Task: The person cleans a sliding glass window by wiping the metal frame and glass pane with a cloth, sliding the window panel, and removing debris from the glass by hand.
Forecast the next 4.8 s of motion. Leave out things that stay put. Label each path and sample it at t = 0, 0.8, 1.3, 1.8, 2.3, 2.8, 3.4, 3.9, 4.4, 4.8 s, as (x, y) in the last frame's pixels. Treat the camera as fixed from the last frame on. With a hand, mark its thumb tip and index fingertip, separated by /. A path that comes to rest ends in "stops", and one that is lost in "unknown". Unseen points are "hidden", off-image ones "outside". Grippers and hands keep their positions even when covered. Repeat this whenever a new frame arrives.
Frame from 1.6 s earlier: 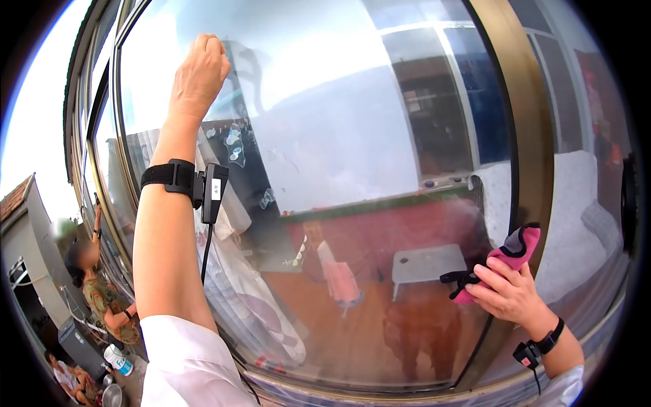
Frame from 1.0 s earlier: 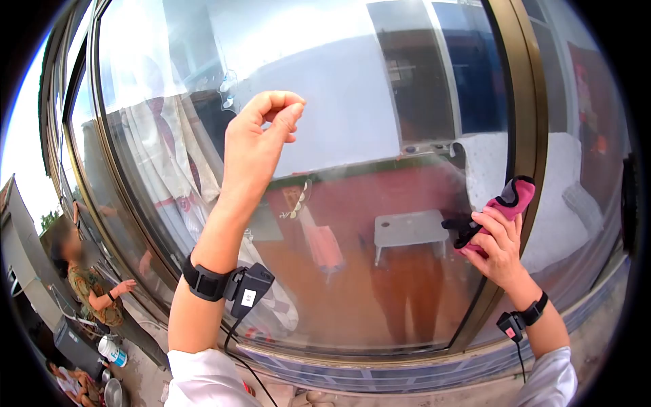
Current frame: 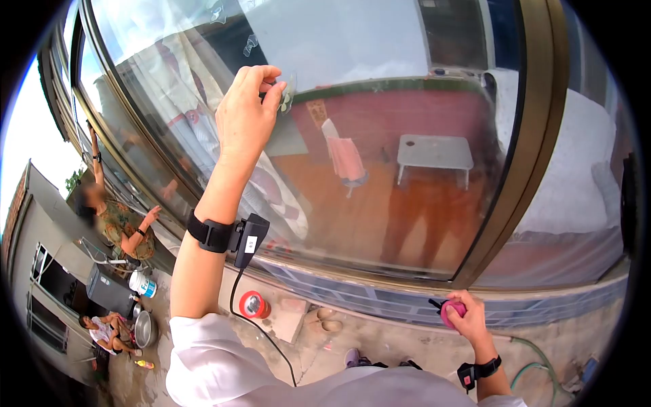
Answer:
pink and gray cleaning cloth: (451, 312) (405, 325) (408, 318) (396, 300) (366, 299) (357, 316) (356, 317) (324, 314) (292, 317) (282, 318)
left hand: (285, 88)/(278, 77) (281, 82)/(274, 76) (333, 186)/(334, 181) (370, 264)/(381, 252) (372, 269)/(380, 258) (371, 292)/(380, 283) (373, 297)/(380, 291) (338, 291)/(344, 280) (299, 295)/(304, 287) (288, 297)/(294, 290)
right hand: (450, 309)/(452, 298) (404, 323)/(407, 315) (406, 314)/(409, 307) (405, 286)/(410, 283) (396, 293)/(397, 284) (388, 287)/(387, 281) (386, 293)/(387, 287) (425, 324)/(432, 327) (287, 186)/(275, 172) (248, 144)/(233, 125)

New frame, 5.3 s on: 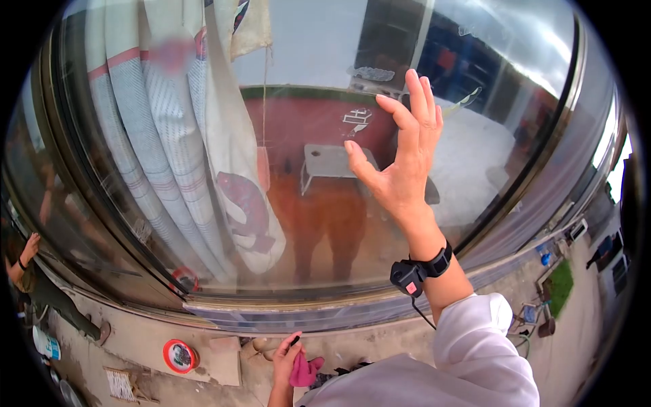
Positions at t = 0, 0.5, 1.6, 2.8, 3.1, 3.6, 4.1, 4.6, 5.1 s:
pink and gray cleaning cloth: (303, 370) (303, 372) (289, 367) (287, 358) hidden hidden hidden (285, 368) (287, 370)
left hand: (298, 343)/(298, 333) (298, 346)/(298, 335) (288, 354)/(286, 343) (284, 350)/(285, 341) (279, 353)/(280, 344) (276, 359)/(276, 349) (280, 358)/(279, 348) stops
right hand: (364, 141)/(383, 102) (371, 130)/(399, 102) (370, 79)/(388, 47) outside outside outside (209, 10)/outside (203, 31)/(187, 12) (205, 25)/(191, 6)

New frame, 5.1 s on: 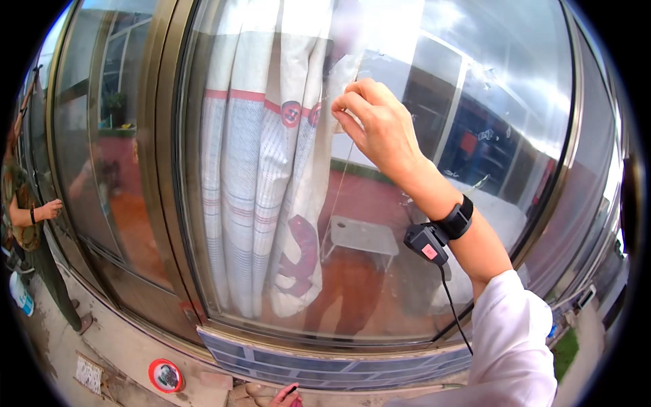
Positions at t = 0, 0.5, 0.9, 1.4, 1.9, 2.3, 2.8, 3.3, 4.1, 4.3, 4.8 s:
pink and gray cleaning cloth: (297, 402) (295, 404) (290, 406) (289, 406) (290, 402) hidden hidden hidden hidden (310, 398) (445, 365)
left hand: (296, 393)/(295, 384) (296, 392)/(294, 383) (292, 398)/(289, 388) (289, 395)/(289, 388) (289, 392)/(289, 384) (288, 396)/(288, 388) (291, 393)/(289, 385) (288, 388)/(285, 380) (290, 391)/(290, 386) (309, 386)/(311, 382) (451, 345)/(451, 344)
right hand: (344, 111)/(341, 96) (346, 111)/(341, 101) (340, 99)/(350, 88) (336, 99)/(340, 83) (336, 99)/(339, 93) (353, 69)/(361, 64) (341, 77)/(344, 63) (337, 52)/(345, 42) (396, 233)/(398, 229) (435, 303)/(436, 298) (510, 314)/(496, 313)

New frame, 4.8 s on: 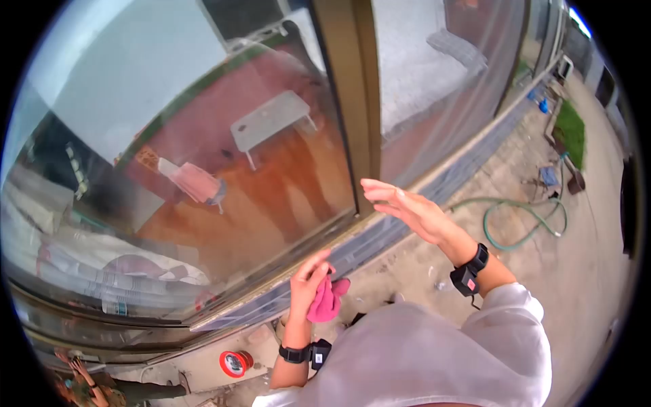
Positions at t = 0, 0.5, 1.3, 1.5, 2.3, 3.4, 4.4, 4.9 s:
pink and gray cleaning cloth: (327, 299) (456, 234) (486, 197) (506, 186) (516, 172) (508, 170) (491, 182) (503, 149)
left hand: (327, 265)/(332, 258) (463, 200)/(460, 198) (490, 174)/(488, 175) (505, 166)/(503, 166) (510, 152)/(507, 149) (504, 149)/(502, 149) (483, 161)/(479, 156) (492, 132)/(483, 130)
right hand: (401, 192)/(371, 198) (494, 192)/(466, 189) (498, 177)/(494, 173) (510, 166)/(508, 164) (511, 150)/(511, 146) (508, 151)/(511, 141) (518, 183)/(513, 170) (505, 156)/(499, 143)

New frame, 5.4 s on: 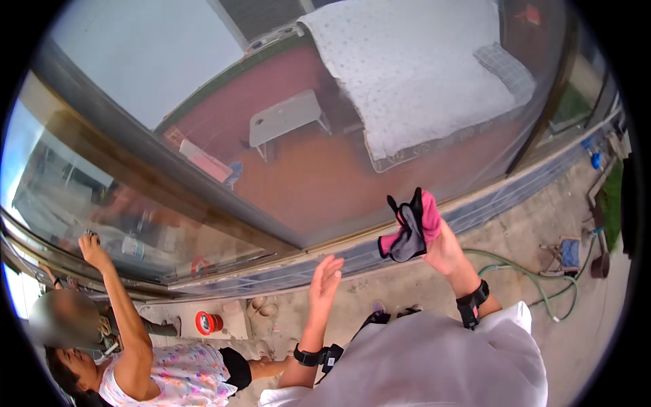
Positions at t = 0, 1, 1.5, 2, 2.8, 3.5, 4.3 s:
pink and gray cleaning cloth: (412, 227) (517, 220) (478, 192) (482, 186) (554, 97) (552, 125) hidden
left hand: (343, 273)/(334, 254) (515, 236)/(510, 225) (456, 273)/(450, 266) (443, 260)/(438, 253) (498, 232)/(493, 224) (500, 218)/(494, 210) (489, 197)/(485, 193)
right hand: (432, 214)/(411, 210) (525, 212)/(519, 211) (480, 189)/(487, 186) (490, 180)/(494, 178) (548, 109)/(558, 96) (545, 127)/(548, 118) unknown

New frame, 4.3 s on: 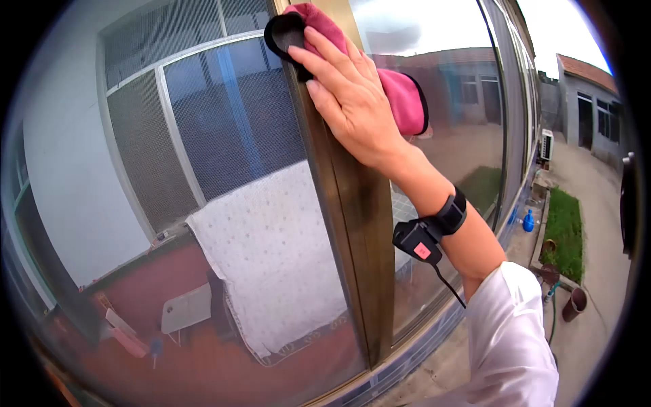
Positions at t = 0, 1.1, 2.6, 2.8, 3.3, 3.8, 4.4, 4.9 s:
pink and gray cleaning cloth: (351, 69) (375, 39) (388, 353) (385, 354) (426, 324) (430, 275) (419, 278) (442, 109)
left hand: outside/(323, 405) (379, 255)/(385, 221) (385, 216)/(379, 185) (375, 238)/(372, 209) (399, 219)/(397, 193) (397, 218)/(396, 190) (402, 219)/(393, 193) (396, 222)/(394, 194)
right hand: (317, 90)/(304, 53) (310, 17)/outside (387, 350)/(394, 346) (389, 343)/(394, 339) (412, 329)/(425, 313) (409, 289)/(415, 268) (407, 294)/(400, 283) (421, 120)/(425, 93)

